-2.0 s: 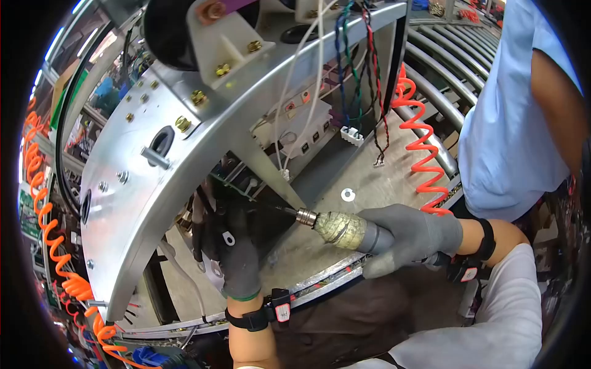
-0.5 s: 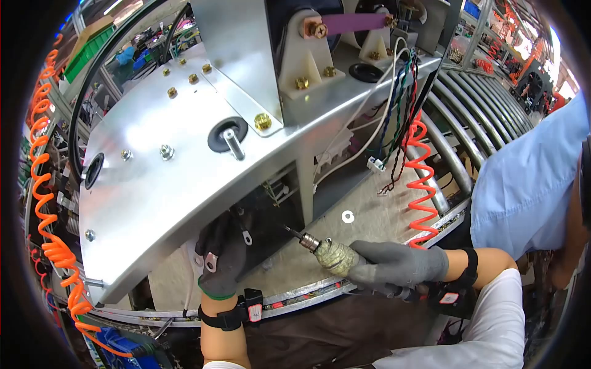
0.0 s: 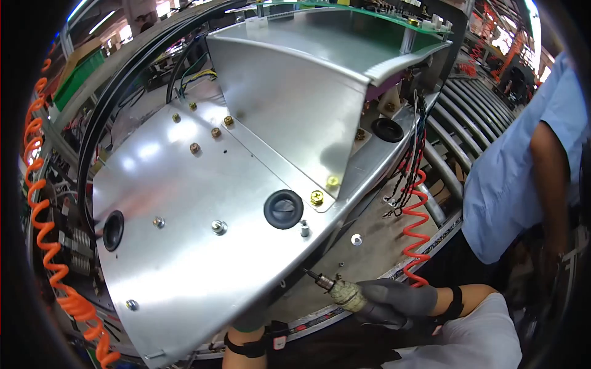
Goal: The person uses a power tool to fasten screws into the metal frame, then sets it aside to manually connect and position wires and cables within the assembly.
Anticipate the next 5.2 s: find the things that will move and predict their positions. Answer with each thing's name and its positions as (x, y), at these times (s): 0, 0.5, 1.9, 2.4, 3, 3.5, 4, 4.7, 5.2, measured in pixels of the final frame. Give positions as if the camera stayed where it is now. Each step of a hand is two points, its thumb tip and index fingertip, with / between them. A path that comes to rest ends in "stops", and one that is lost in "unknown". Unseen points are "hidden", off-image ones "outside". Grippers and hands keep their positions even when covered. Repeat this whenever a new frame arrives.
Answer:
pneumatic screwdriver with taped grip: (356, 300) (349, 309) (378, 280) stops
left hand: (278, 271)/(268, 250) (289, 272)/(276, 243) (265, 258)/(256, 241) (274, 254)/(243, 243) (265, 253)/(245, 237) (278, 255)/(256, 237) (276, 249)/(264, 230) (273, 247)/(260, 232) (277, 240)/(264, 233)
right hand: (367, 298)/(355, 309) (356, 306)/(333, 308) (384, 313)/(365, 280) (383, 310)/(366, 279) (383, 309)/(363, 276) (383, 310)/(362, 275) (382, 308)/(364, 278) (381, 310)/(361, 273) (379, 311)/(360, 276)

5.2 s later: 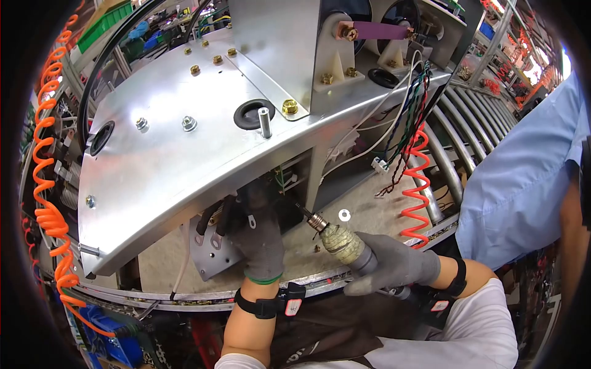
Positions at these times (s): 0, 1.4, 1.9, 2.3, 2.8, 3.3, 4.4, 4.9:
pneumatic screwdriver with taped grip: (353, 252) (346, 252) (332, 261) (334, 260) (344, 256) (342, 250) stops
black cables with ring terminals: (225, 212) (215, 215) (219, 220) (219, 220) (218, 218) (217, 220) (207, 227) (210, 226)
left hand: (260, 193)/(248, 182) (239, 197)/(230, 177) (250, 194)/(236, 185) (250, 190)/(237, 184) (252, 208)/(243, 183) (251, 207)/(239, 185) (224, 216)/(215, 193) (242, 229)/(227, 196)
right hand: (349, 291)/(338, 249) (347, 286)/(336, 260) (325, 273)/(327, 270) (329, 280)/(325, 258) (345, 295)/(319, 248) (345, 288)/(321, 252) (335, 286)/(318, 245) (335, 287)/(318, 251)

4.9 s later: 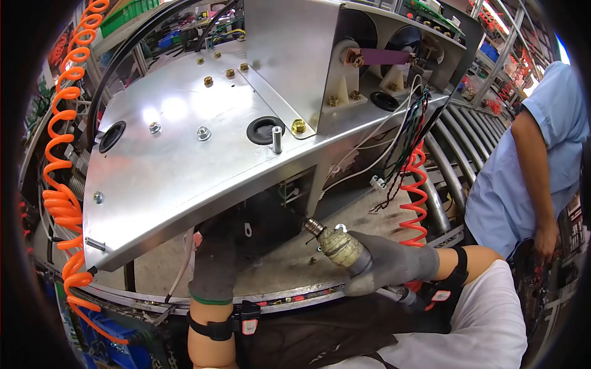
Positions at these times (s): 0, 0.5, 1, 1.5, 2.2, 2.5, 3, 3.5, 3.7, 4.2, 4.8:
left hand: (252, 231)/(239, 198) (238, 217)/(239, 197) (250, 209)/(250, 186) (256, 202)/(248, 179) (255, 204)/(247, 184) (254, 208)/(239, 185) (257, 203)/(256, 182) (252, 213)/(253, 186) (252, 214)/(251, 190) (250, 209)/(250, 188) (262, 221)/(244, 200)
right hand: (345, 291)/(328, 256) (346, 290)/(329, 257) (348, 292)/(329, 256) (349, 291)/(329, 256) (352, 284)/(332, 264) (348, 286)/(329, 264) (343, 287)/(329, 259) (348, 294)/(337, 250) (347, 293)/(338, 246) (343, 284)/(338, 234) (345, 283)/(336, 235)

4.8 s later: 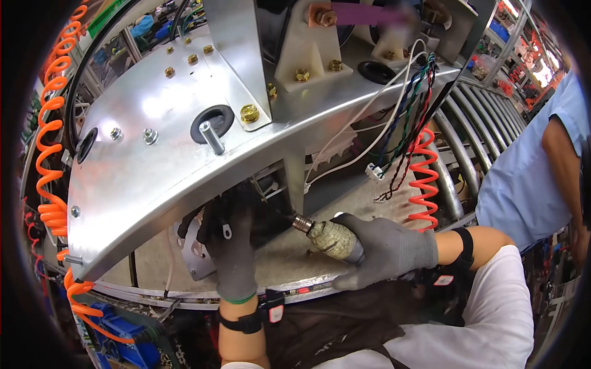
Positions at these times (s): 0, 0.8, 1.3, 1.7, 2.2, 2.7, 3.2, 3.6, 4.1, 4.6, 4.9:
pneumatic screwdriver with taped grip: (345, 246) (348, 246) (340, 249) (348, 250) (349, 242) (339, 247) (338, 247) (334, 252) (336, 260) (339, 273) (348, 270)
black cables with ring terminals: (207, 222) (197, 223) (199, 223) (197, 219) (194, 220) (204, 220) (210, 221) (211, 213) (214, 209) (202, 215) (206, 213)
left hand: (251, 214)/(231, 192) (239, 215)/(230, 184) (235, 207)/(232, 180) (234, 212)/(227, 182) (230, 214)/(230, 185) (235, 204)/(230, 178) (238, 209)/(234, 185) (246, 195)/(227, 171) (249, 183)/(238, 172) (253, 192)/(242, 176) (256, 199)/(250, 182)
right hand: (341, 284)/(334, 227) (350, 283)/(329, 246) (335, 287)/(319, 247) (345, 289)/(331, 243) (348, 281)/(344, 229) (333, 283)/(331, 231) (331, 288)/(328, 232) (326, 292)/(321, 242) (325, 289)/(317, 248) (325, 289)/(322, 265) (340, 294)/(337, 262)

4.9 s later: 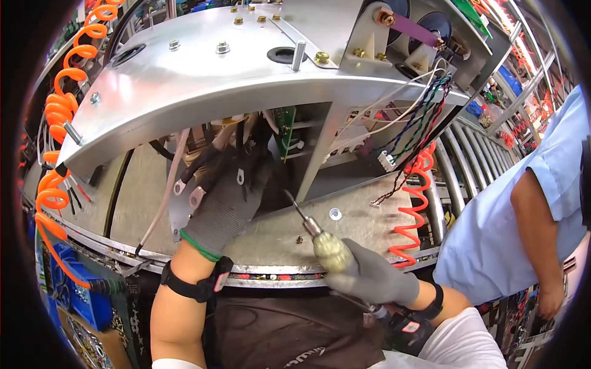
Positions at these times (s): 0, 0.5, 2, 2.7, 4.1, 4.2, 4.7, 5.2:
pneumatic screwdriver with taped grip: (338, 260) (368, 273) (362, 271) (362, 269) (360, 274) (360, 274) (362, 271) (368, 281)
black cables with ring terminals: (214, 168) (206, 153) (228, 160) (220, 156) (217, 165) (219, 167) (214, 167) (220, 166)
left hand: (267, 167)/(265, 149) (273, 162)/(267, 149) (253, 174)/(251, 157) (204, 181)/(201, 167) (243, 159)/(238, 154) (256, 167)/(245, 163) (248, 167)/(243, 151) (299, 246)/(289, 232)
right hand: (327, 282)/(327, 252) (354, 295)/(355, 265) (349, 288)/(351, 265) (350, 286)/(352, 265) (351, 295)/(351, 266) (350, 294)/(350, 267) (352, 293)/(351, 268) (358, 302)/(356, 276)

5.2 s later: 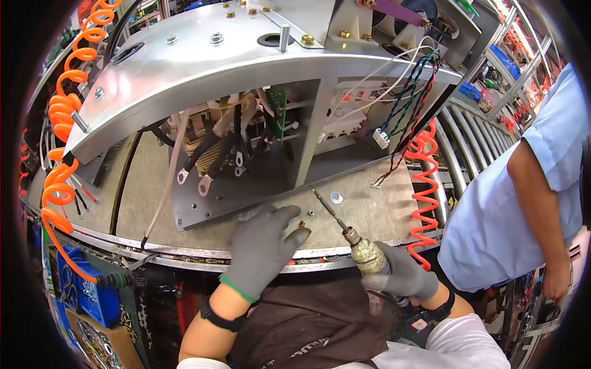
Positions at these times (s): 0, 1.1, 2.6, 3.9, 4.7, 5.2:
pneumatic screwdriver with taped grip: (372, 263) (351, 276) (349, 247) (351, 244) (345, 240) (343, 242)
small brass screw: (302, 224) (273, 211) (262, 169) hidden hidden hidden
black cables with ring terminals: (222, 155) (222, 155) (218, 151) (238, 154) (221, 149) (219, 149)
left hand: (302, 229)/(291, 216) (272, 208)/(273, 206) (259, 167)/(257, 151) (267, 159)/(273, 146) (253, 141)/(262, 149) (254, 147)/(256, 145)
right hand: (363, 284)/(360, 258) (344, 298)/(336, 266) (341, 269)/(334, 247) (343, 265)/(338, 239) (338, 263)/(334, 235) (337, 262)/(326, 240)

